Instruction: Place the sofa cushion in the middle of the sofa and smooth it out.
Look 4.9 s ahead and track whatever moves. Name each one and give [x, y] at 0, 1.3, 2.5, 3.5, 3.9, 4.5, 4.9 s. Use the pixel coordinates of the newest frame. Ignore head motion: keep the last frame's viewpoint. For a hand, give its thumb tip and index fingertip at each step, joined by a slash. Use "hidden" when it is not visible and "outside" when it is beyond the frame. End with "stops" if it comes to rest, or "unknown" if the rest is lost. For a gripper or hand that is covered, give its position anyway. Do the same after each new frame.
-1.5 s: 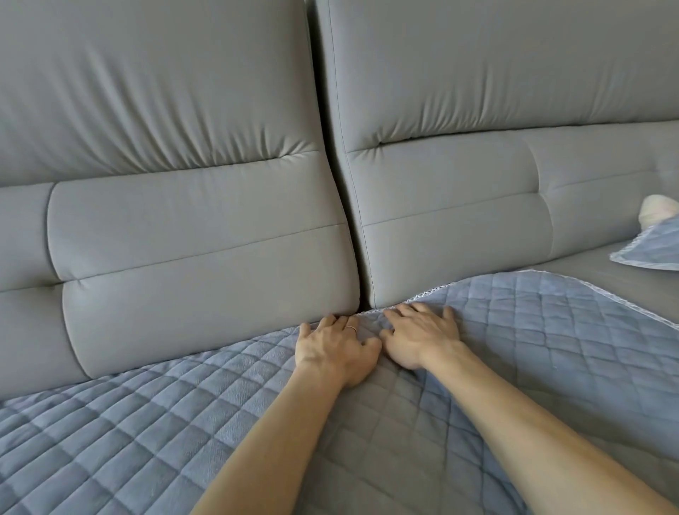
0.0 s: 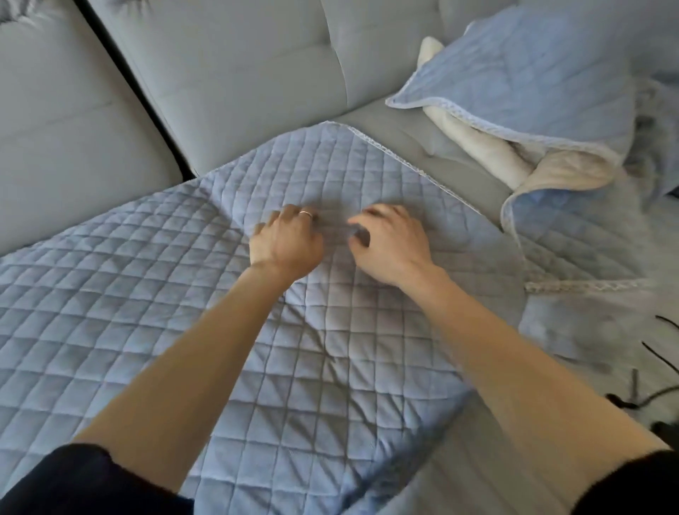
blue-grey quilted sofa cover: [212, 329] [218, 250] [209, 241] [206, 214] [259, 225] [291, 301] [351, 348]
left hand: [309, 230]/[310, 212] [304, 167]/[287, 154] [290, 155]/[281, 141] [256, 149]/[246, 143] [304, 149]/[297, 153] [428, 233]/[381, 211] [443, 256]/[402, 234]
right hand: [354, 232]/[350, 217] [327, 131]/[349, 135] [307, 137]/[314, 145] [316, 160]/[323, 143] [379, 163]/[383, 144] [487, 225]/[483, 219] [555, 319]/[513, 297]

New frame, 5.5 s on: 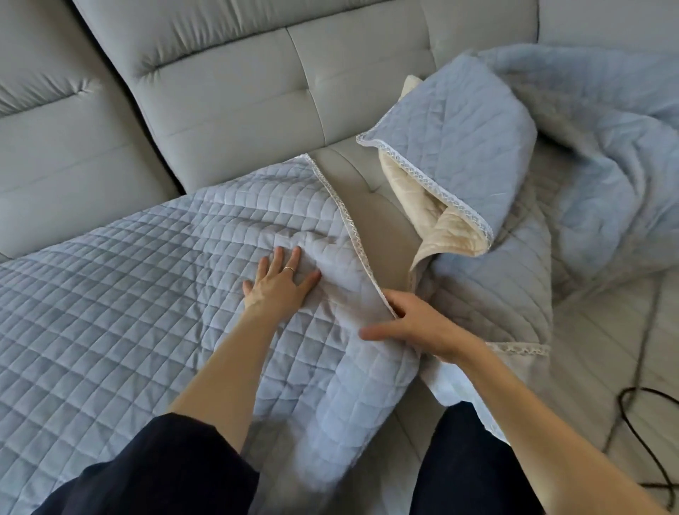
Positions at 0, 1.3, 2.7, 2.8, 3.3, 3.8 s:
blue-grey quilted sofa cover: [175, 324] [196, 329] [214, 231] [213, 225] stops
left hand: [320, 271]/[297, 246] [337, 287]/[314, 262] [288, 167]/[280, 157] stops
right hand: [358, 336]/[361, 324] [385, 279]/[406, 275] [308, 144]/[318, 149] [311, 143]/[317, 144] [316, 150]/[323, 150] [298, 154]/[303, 155]

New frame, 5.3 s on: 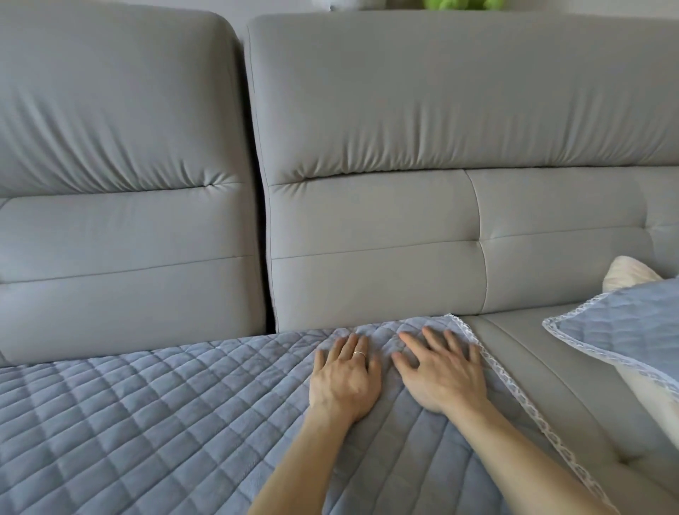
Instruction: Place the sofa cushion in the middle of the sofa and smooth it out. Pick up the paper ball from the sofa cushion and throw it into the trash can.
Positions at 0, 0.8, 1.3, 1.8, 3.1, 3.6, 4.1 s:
blue-grey quilted sofa cover: [223, 430] outside stops
left hand: [372, 351]/[365, 330] outside unknown
right hand: [395, 351]/[403, 327] outside unknown

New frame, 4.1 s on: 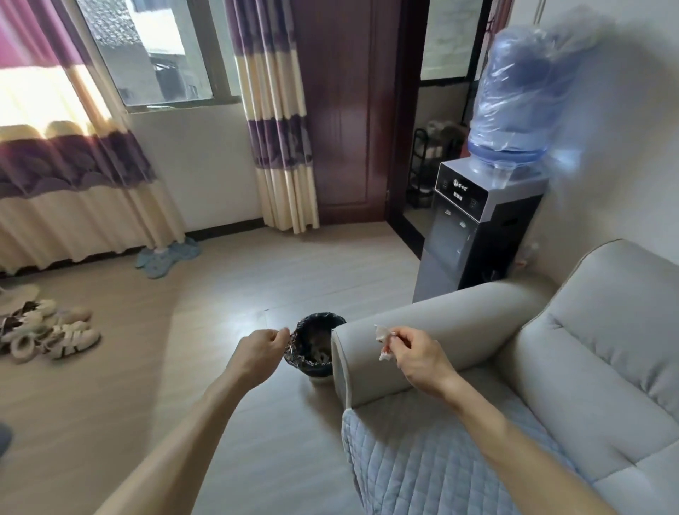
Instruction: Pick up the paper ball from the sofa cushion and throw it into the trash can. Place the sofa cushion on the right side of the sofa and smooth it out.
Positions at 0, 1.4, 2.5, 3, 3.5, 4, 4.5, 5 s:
left hand: [283, 328]/[270, 351] [291, 307]/[289, 310] outside unknown
right hand: [393, 337]/[385, 349] [315, 302]/[314, 304] outside unknown

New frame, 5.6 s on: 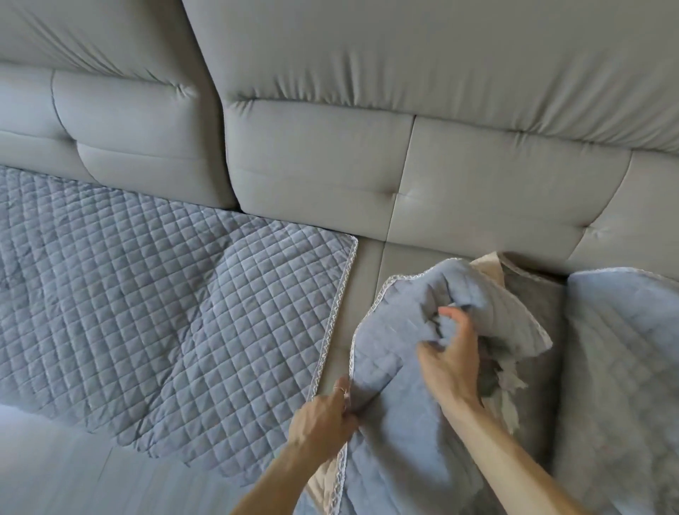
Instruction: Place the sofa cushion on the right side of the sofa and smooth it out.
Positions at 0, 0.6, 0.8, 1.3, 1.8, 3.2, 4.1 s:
quilted sofa cover with beige backing: [509, 393] [292, 311] [386, 334] [386, 334] [386, 334] [573, 370] [642, 362]
left hand: [346, 413]/[347, 376] [51, 307]/[27, 289] [97, 328]/[77, 301] [334, 336]/[331, 294] [579, 330]/[557, 288] [631, 316]/[626, 285] outside
right hand: [427, 345]/[437, 310] [154, 258]/[190, 210] [180, 299]/[210, 265] [423, 379]/[450, 356] outside [658, 355]/outside outside

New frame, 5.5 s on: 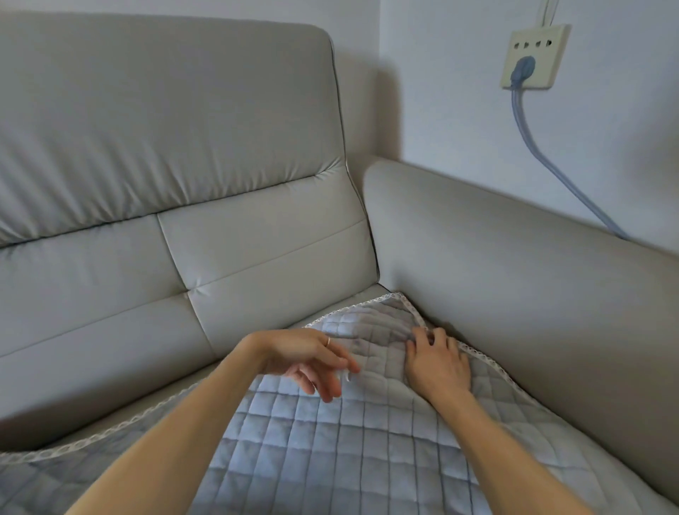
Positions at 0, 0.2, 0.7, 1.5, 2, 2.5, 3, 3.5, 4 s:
quilted sofa cover with beige backing: [339, 435] [335, 435] [352, 396] [350, 371] [342, 381] [337, 388] [329, 392] [325, 381] [325, 390]
tiny white paper scrap: [348, 375] [341, 357] stops
left hand: [344, 364]/[354, 373] [323, 333]/[327, 326] [325, 329]/[347, 306] [328, 325]/[334, 308] [365, 318]/[353, 298] [358, 328]/[348, 304] [356, 324]/[346, 308] [349, 316]/[337, 297] [352, 329]/[340, 307]
right hand: [410, 340]/[415, 335] [401, 357]/[404, 350] [412, 336]/[410, 329] [380, 316]/[384, 309] [382, 318]/[394, 300] [368, 301]/[375, 283] [365, 301]/[374, 295] [357, 294]/[360, 299] [355, 310]/[351, 303]

